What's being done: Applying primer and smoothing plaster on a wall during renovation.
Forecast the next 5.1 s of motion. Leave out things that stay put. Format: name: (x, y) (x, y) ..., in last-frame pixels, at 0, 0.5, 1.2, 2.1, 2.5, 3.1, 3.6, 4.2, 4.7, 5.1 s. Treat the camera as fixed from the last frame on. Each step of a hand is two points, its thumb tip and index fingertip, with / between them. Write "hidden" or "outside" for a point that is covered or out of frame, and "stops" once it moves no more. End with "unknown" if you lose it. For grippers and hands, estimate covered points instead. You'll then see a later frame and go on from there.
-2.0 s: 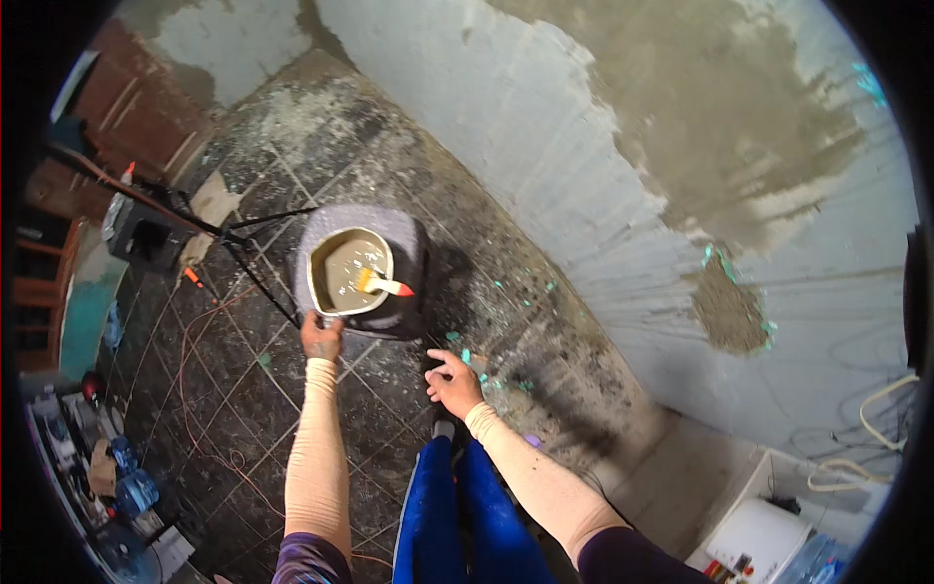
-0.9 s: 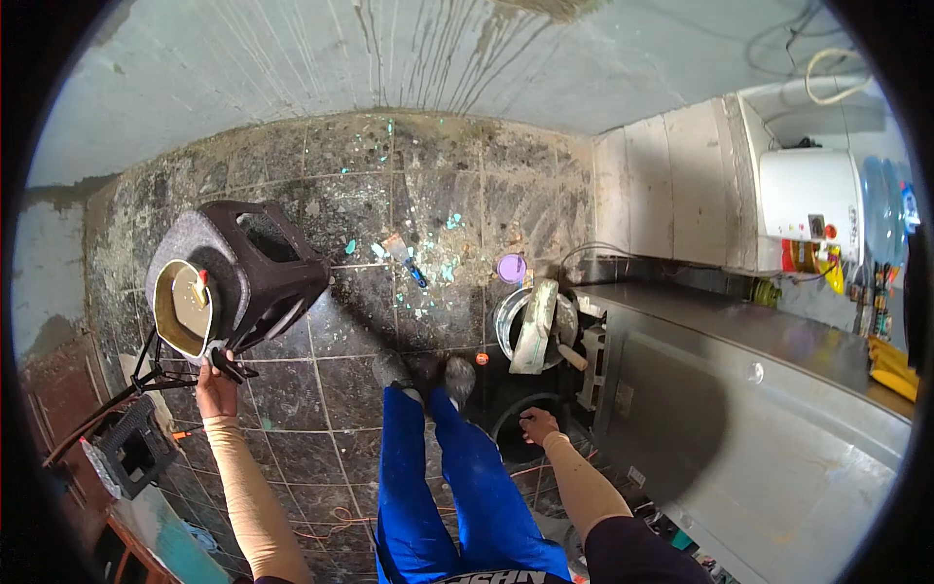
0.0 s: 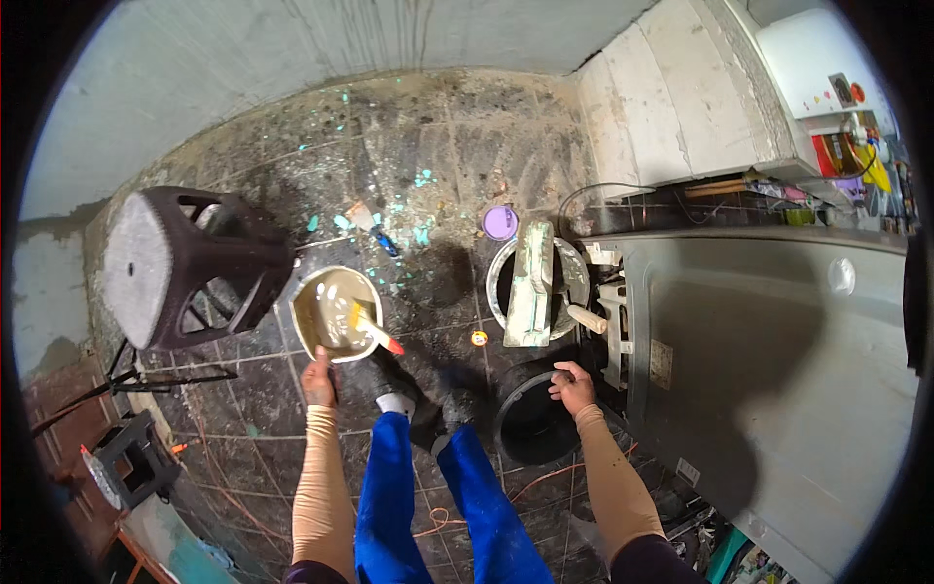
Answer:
cream plastic dipper of primer: (337, 312) (449, 314) (437, 313) stops
paintbrush with red-tipped handle: (374, 330) (469, 332) (458, 331) (458, 331) (458, 331) (458, 331) (458, 331) (458, 331) hidden hidden
plaster bucket: (537, 288) (537, 288) (531, 287) (406, 251) (66, 263) (41, 277) stops
rectangular plastering float: (531, 283) (531, 283) (531, 283) (394, 257) (94, 276) (83, 278) (83, 338) (106, 388) (110, 372) (119, 373)
metal trowel with wooden handle: (572, 308) (572, 308) (572, 308) (486, 239) (98, 197) (78, 219) (65, 244) (72, 246) (84, 262) (80, 268)
left hand: (317, 348)/(331, 366) (429, 335)/(425, 348) (482, 271)/(469, 260) (313, 254)/(329, 247) (53, 327)/(65, 311) (70, 298)/(72, 314) (78, 376)/(77, 368) (100, 410)/(105, 391) (102, 396)/(109, 377) (115, 396)/(118, 373)
right hand: (552, 377)/(552, 369) (569, 352)/(573, 346) (570, 332)/(570, 323) (519, 287)/(515, 253) (145, 203)/(141, 188) (85, 205)/(86, 167) (67, 236)/(62, 220) (73, 237)/(79, 229) (80, 264)/(89, 262) (81, 260)/(85, 255)

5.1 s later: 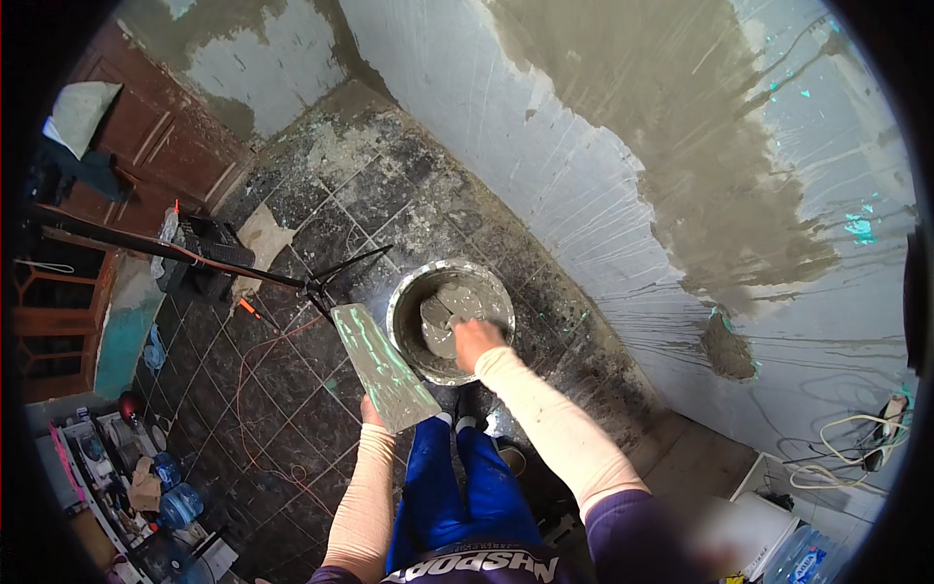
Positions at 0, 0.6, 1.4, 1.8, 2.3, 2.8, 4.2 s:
rectangular plastering float: (384, 368) (385, 364) (367, 358) (380, 338) stops
metal trowel with wooden handle: (447, 320) (465, 334) (463, 347) (461, 349) (460, 346) (463, 341) (467, 333)
left hand: (372, 381)/(386, 371) (376, 378)/(394, 366) (362, 377)/(358, 377) (404, 361)/(359, 345) (406, 362)/(366, 343) stops
right hand: (465, 340)/(464, 331) (487, 363)/(480, 343) (496, 369)/(488, 354) (490, 366)/(483, 354) (487, 366)/(480, 353) (475, 368)/(479, 366) (494, 342)/(497, 331)

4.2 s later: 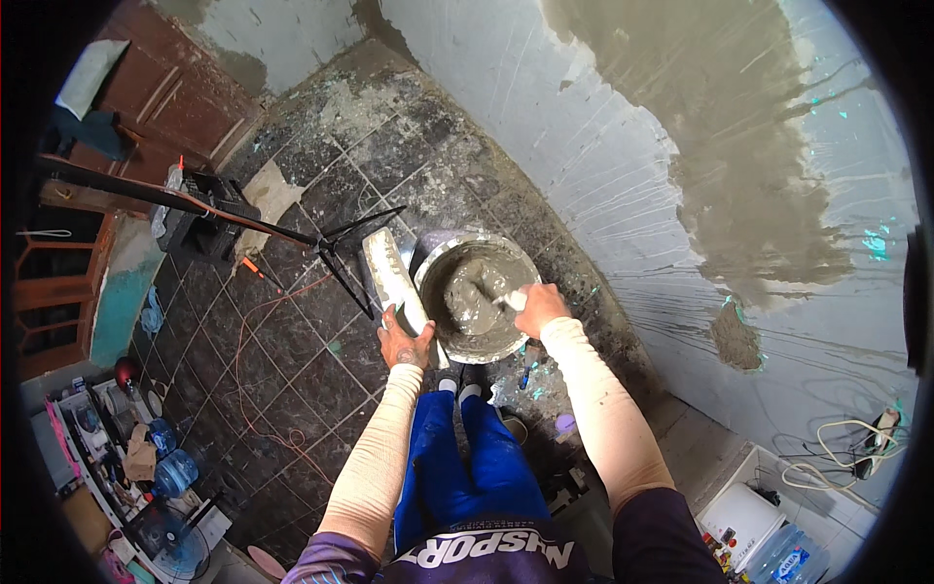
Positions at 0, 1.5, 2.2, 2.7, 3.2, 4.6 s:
metal trowel with wooden handle: (495, 299) (495, 310) (484, 309) (476, 310) (479, 302) (476, 319)
right hand: (523, 310)/(525, 300) (519, 326)/(518, 319) (500, 338)/(499, 327) (489, 339)/(490, 328) (494, 330)/(494, 325) (484, 344)/(484, 330)

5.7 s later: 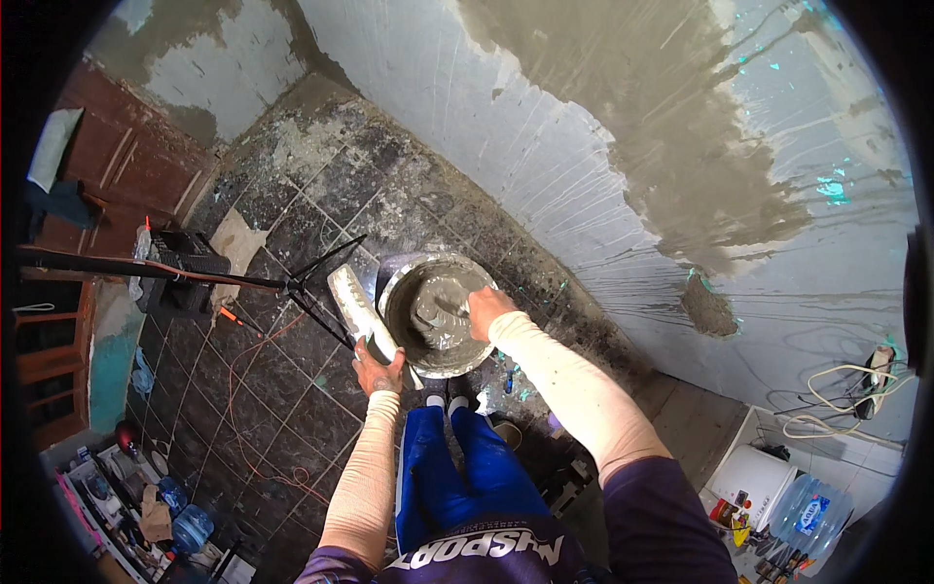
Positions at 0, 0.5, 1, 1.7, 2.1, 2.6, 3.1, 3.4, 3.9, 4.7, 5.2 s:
rectangular plastering float: (369, 321) (365, 319) (371, 318) (368, 321) (366, 324) (367, 326) (364, 331) (378, 353) (381, 351) (379, 345) (377, 343)
metal trowel with wooden handle: (455, 310) (440, 328) (445, 295) (427, 324) (443, 301) (446, 308) (471, 309) (466, 320) (466, 334) (454, 320) (450, 335)
left hand: (399, 351)/(361, 336) (398, 349)/(358, 335) (400, 351)/(361, 334) (397, 349)/(358, 334) (396, 352)/(358, 338) (399, 347)/(359, 341) (398, 349)/(353, 340) (410, 355)/(365, 357) stops
right hand: (477, 327)/(478, 317) (457, 356)/(453, 345) (461, 312)/(465, 298) (450, 351)/(442, 342) (461, 305)/(460, 302) (465, 316)/(466, 314) (480, 313)/(488, 302) (470, 350)/(480, 338) (467, 356)/(481, 347) (457, 356)/(460, 344) (469, 342)/(466, 337)

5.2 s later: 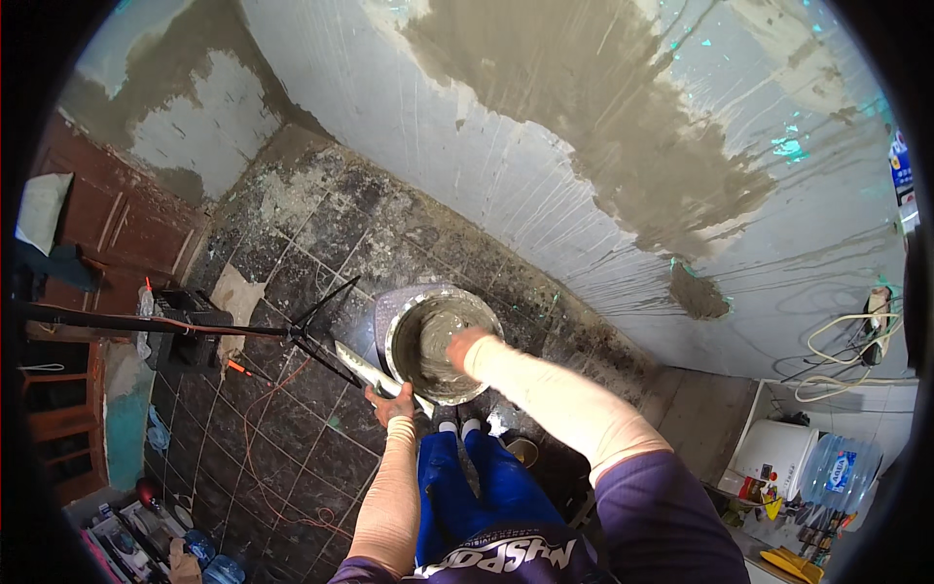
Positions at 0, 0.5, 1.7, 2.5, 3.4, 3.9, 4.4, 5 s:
metal trowel with wooden handle: (445, 361) (440, 371) (432, 350) (457, 362) (439, 334) (466, 349) (446, 371) (450, 367)
right hand: (464, 364)/(460, 360) (454, 384)/(454, 380) (449, 365)/(449, 354) (472, 368)/(472, 366) (463, 335)/(465, 329) (483, 355)/(487, 353) (476, 388)/(476, 377) (485, 396)/(481, 378)

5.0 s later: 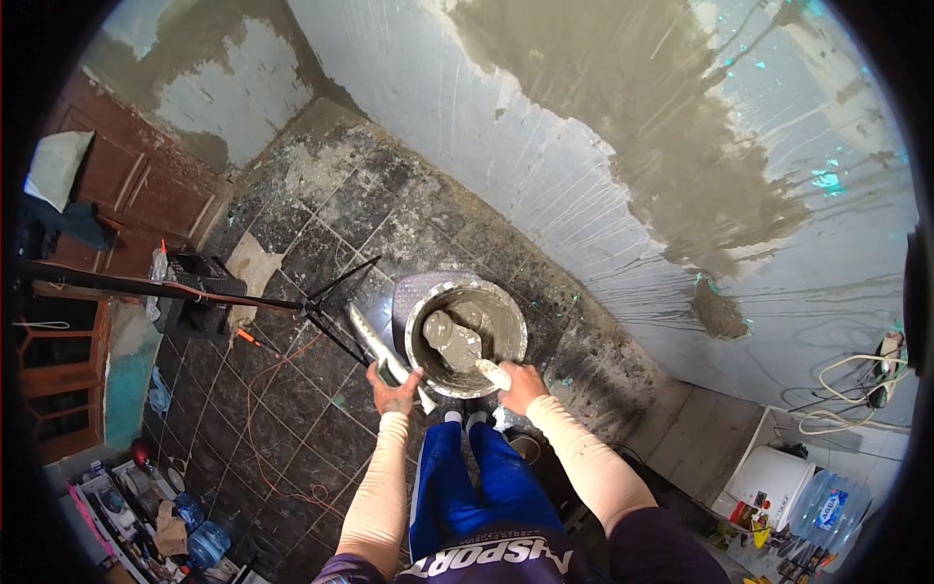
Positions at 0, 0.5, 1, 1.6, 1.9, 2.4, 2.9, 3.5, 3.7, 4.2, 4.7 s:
rectangular plastering float: (387, 356) (417, 367) (448, 360) (470, 388) (469, 403) (435, 392) (435, 396) (415, 393) (400, 382) (386, 390) (587, 359)
metal trowel with wooden handle: (471, 358) (509, 383) (524, 404) (529, 441) (532, 459) (559, 465) (517, 405) (540, 414) (505, 386) (482, 367) hidden
left hand: (415, 371)/(374, 362) (390, 368)/(402, 358) (421, 373)/(438, 362) (481, 409)/(472, 374) (477, 421)/(467, 380) (438, 397)/(437, 356) (380, 396)/(438, 366) (360, 403)/(412, 360) (348, 404)/(391, 371) (361, 421)/(381, 390) (574, 398)/(574, 355)
right hand: (503, 391)/(501, 372) (532, 430)/(542, 410) (535, 459)/(549, 434) (529, 500)/(534, 478) (535, 514)/(538, 496) (558, 524)/(569, 506) (534, 456)/(537, 427) (550, 466)/(555, 438) (519, 431)/(519, 400) (524, 394)/(533, 367) (674, 432)/(676, 420)

